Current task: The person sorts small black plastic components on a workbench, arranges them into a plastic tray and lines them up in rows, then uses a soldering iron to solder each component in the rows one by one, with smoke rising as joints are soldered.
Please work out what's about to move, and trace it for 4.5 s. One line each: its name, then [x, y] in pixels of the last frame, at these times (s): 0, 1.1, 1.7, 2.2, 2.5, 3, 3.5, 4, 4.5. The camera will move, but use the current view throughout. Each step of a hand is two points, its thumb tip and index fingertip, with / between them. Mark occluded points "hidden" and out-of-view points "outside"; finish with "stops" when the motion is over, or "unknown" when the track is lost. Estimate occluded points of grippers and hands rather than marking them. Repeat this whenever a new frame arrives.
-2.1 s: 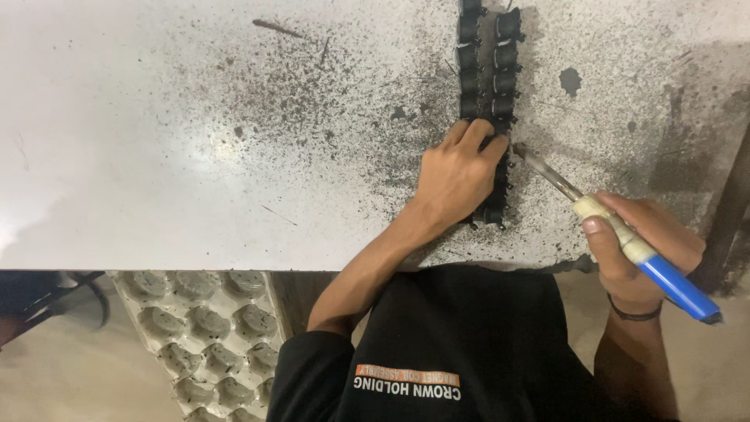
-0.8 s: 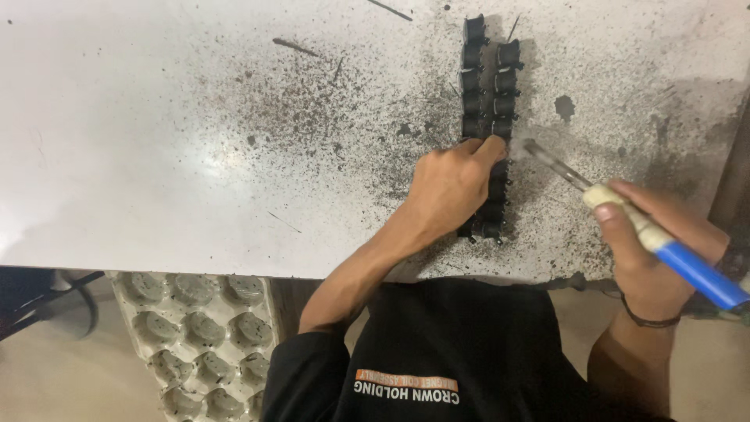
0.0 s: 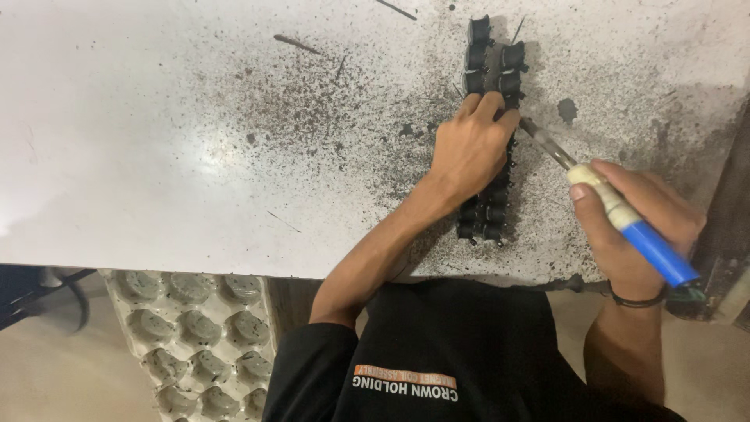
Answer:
soldering iron with blue handle and long cream grip: [596, 190] [618, 161] [637, 147] [628, 126] [631, 124] [622, 119] [645, 131] [601, 98] [597, 87]
left hand: [494, 135]/[509, 121] [496, 107]/[509, 96] [505, 61]/[516, 57] [497, 80]/[511, 66] [500, 77]/[510, 68] [504, 73]/[515, 64] [494, 46]/[513, 39] [460, 42]/[471, 30] [483, 54]/[487, 46]
right hand: [576, 181]/[596, 158] [603, 151]/[620, 129] [626, 141]/[642, 119] [616, 126]/[626, 105] [615, 124]/[632, 102] [603, 117]/[620, 92] [633, 124]/[647, 102] [591, 96]/[601, 80] [583, 90]/[595, 69]

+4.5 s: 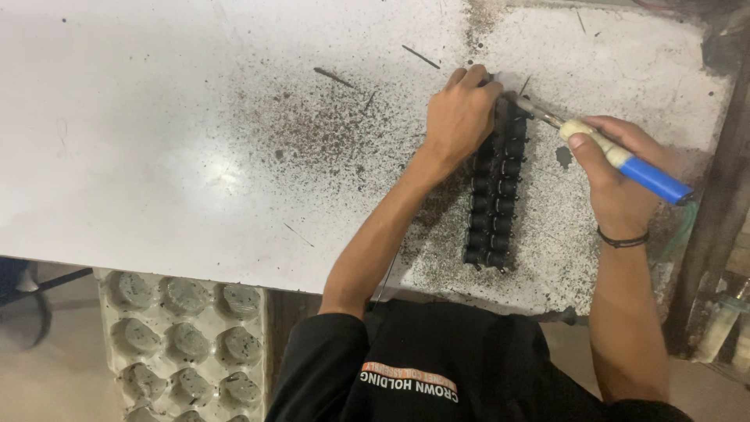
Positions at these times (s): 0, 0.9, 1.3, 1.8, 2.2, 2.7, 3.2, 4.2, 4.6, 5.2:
soldering iron with blue handle and long cream grip: [589, 138] [581, 166] [576, 163] [570, 160] [582, 191] [577, 187] [600, 193] [569, 209] [567, 207] [584, 213]
short piece of thin solder wire: hidden [492, 112] hidden hidden hidden hidden hidden [493, 145] [492, 152] [491, 161]
left hand: [490, 103]/[494, 97] [476, 118]/[483, 107] [476, 120]/[482, 112] [489, 115]/[492, 110] [465, 133]/[473, 122] [478, 141]/[485, 132] [470, 136]/[472, 128] [478, 157]/[485, 146] [479, 160]/[487, 149] [466, 154]/[470, 147]
right hand: [578, 140]/[588, 124] [573, 162]/[582, 150] [566, 163]/[578, 148] [557, 158]/[570, 142] [576, 180]/[586, 169] [566, 181]/[577, 170] [584, 188]/[594, 174] [556, 204]/[571, 192] [553, 203]/[568, 191] [565, 205]/[578, 193]

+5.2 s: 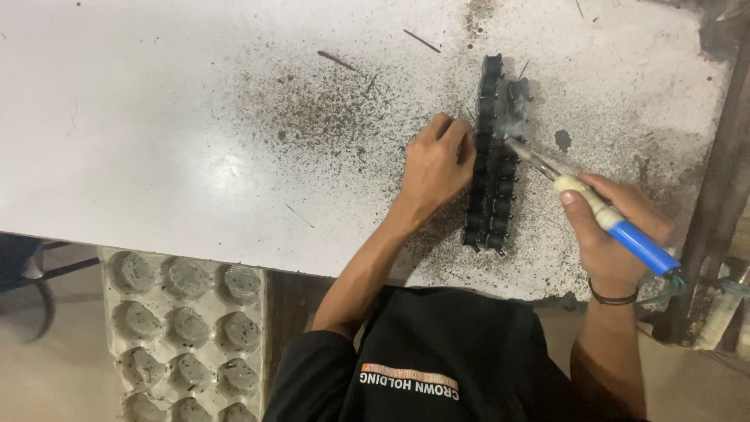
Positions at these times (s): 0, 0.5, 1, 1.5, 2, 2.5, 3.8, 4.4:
soldering iron with blue handle and long cream grip: [582, 196] [571, 217] [559, 215] [573, 231] [566, 240] [555, 235] [579, 268] [556, 285]
short piece of thin solder wire: [491, 149] [490, 157] [492, 154] [489, 165] [485, 177] hidden hidden [480, 212]
left hand: [466, 142]/[470, 134] [475, 163]/[479, 153] [479, 165]/[481, 157] [460, 175]/[465, 163] [473, 183]/[477, 175] [478, 180]/[483, 170] [458, 206]/[459, 195] [467, 218]/[471, 209]
right hand: [563, 188]/[577, 176] [563, 214]/[574, 199] [546, 208]/[561, 196] [565, 226]/[575, 213] [553, 234]/[564, 222] [536, 229]/[556, 214] [564, 263]/[572, 247] [540, 279]/[554, 262]

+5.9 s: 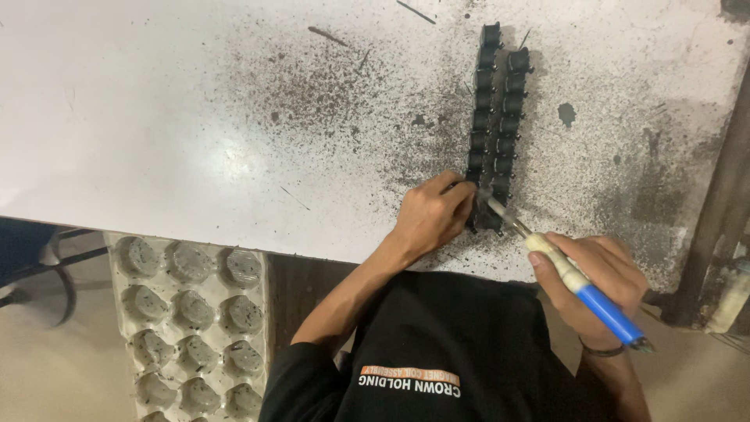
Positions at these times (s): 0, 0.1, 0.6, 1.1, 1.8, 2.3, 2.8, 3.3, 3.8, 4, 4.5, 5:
soldering iron with blue handle and long cream grip: [553, 257] [575, 263] [556, 285] [536, 286] [546, 313] [536, 312] [536, 310] [577, 291] [680, 323] outside outside outside
soldering iron with blue handle and short cream collar: hidden hidden hidden hidden hidden hidden hidden hidden outside outside outside [744, 366]
short piece of thin solder wire: hidden hidden hidden hidden hidden hidden hidden hidden hidden hidden [511, 294] [549, 298]
left hand: [464, 196]/[468, 187] [455, 191]/[458, 183] [462, 218]/[467, 208] [470, 218]/[477, 208] [452, 240]/[460, 230] [457, 239]/[461, 228] [461, 238]/[469, 226] [154, 210]/[178, 205] unknown
right hand: [540, 252]/[555, 236] [557, 255]/[570, 237] [543, 279]/[556, 264] [517, 283]/[528, 274] [533, 312]/[548, 295] [521, 305]/[538, 292] [516, 302]/[534, 289] [566, 283]/[573, 269] [663, 317]/[677, 315] [733, 366]/[744, 368] outside [671, 370]/[690, 384]

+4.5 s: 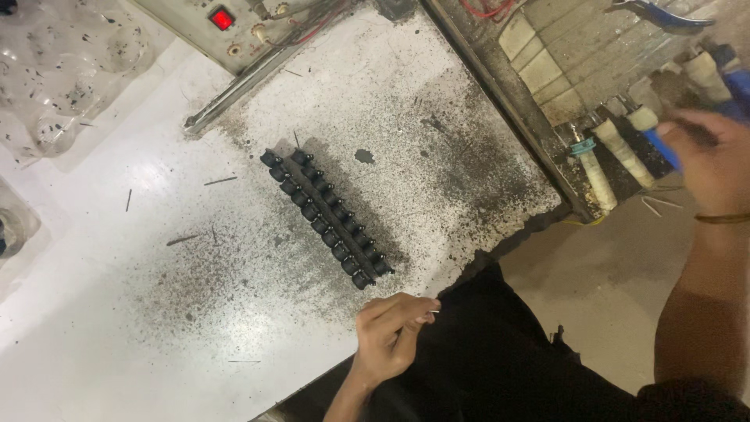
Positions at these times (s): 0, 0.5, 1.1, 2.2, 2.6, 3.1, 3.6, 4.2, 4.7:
soldering iron with blue handle and short cream collar: [642, 117] [669, 212] [368, 227] [425, 297] [440, 280] [431, 286] [418, 284] [424, 289] [442, 293]
short piece of thin solder wire: [434, 312] [468, 288] hidden [382, 281] hidden hidden hidden hidden [384, 286]
left hand: [422, 307]/[430, 302] [463, 288]/[471, 283] [432, 246]/[439, 236] [381, 294]/[375, 281] [384, 297]/[379, 280] [379, 298]/[376, 279] [382, 294]/[377, 279] [376, 294]/[372, 279] [382, 305]/[378, 288]
right hand: [677, 130]/[681, 123] [658, 241]/[682, 241] [455, 304]/[445, 279] [461, 306]/[457, 284] [472, 279]/[468, 270] [467, 291]/[464, 275] [459, 291]/[455, 273] [467, 293]/[460, 275] [483, 304]/[480, 279]

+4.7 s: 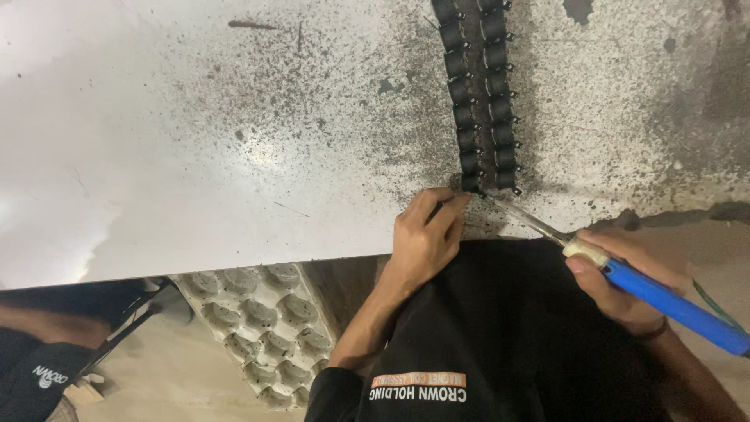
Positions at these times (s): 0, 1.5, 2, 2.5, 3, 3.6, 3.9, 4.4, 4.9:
soldering iron with blue handle and short cream collar: [587, 252] [590, 222] [587, 216] [589, 208] [595, 211] [594, 210] [604, 210] [582, 201] [587, 194]
short piece of thin solder wire: [473, 196] [479, 164] hidden hidden hidden hidden hidden [475, 141] hidden
left hand: [458, 214]/[468, 196] [461, 175]/[471, 158] [465, 182]/[473, 162] [466, 172]/[472, 160] [465, 174]/[472, 160] [468, 169]/[470, 160] [469, 170]/[471, 159] [461, 154]/[469, 134] [470, 154]/[471, 140]
right hand: [576, 263]/[588, 235] [590, 224]/[589, 202] [585, 217]/[583, 197] [590, 207]/[584, 192] [595, 215]/[588, 195] [592, 216]/[587, 194] [605, 207]/[596, 190] [584, 203]/[583, 183] [593, 193]/[584, 175]

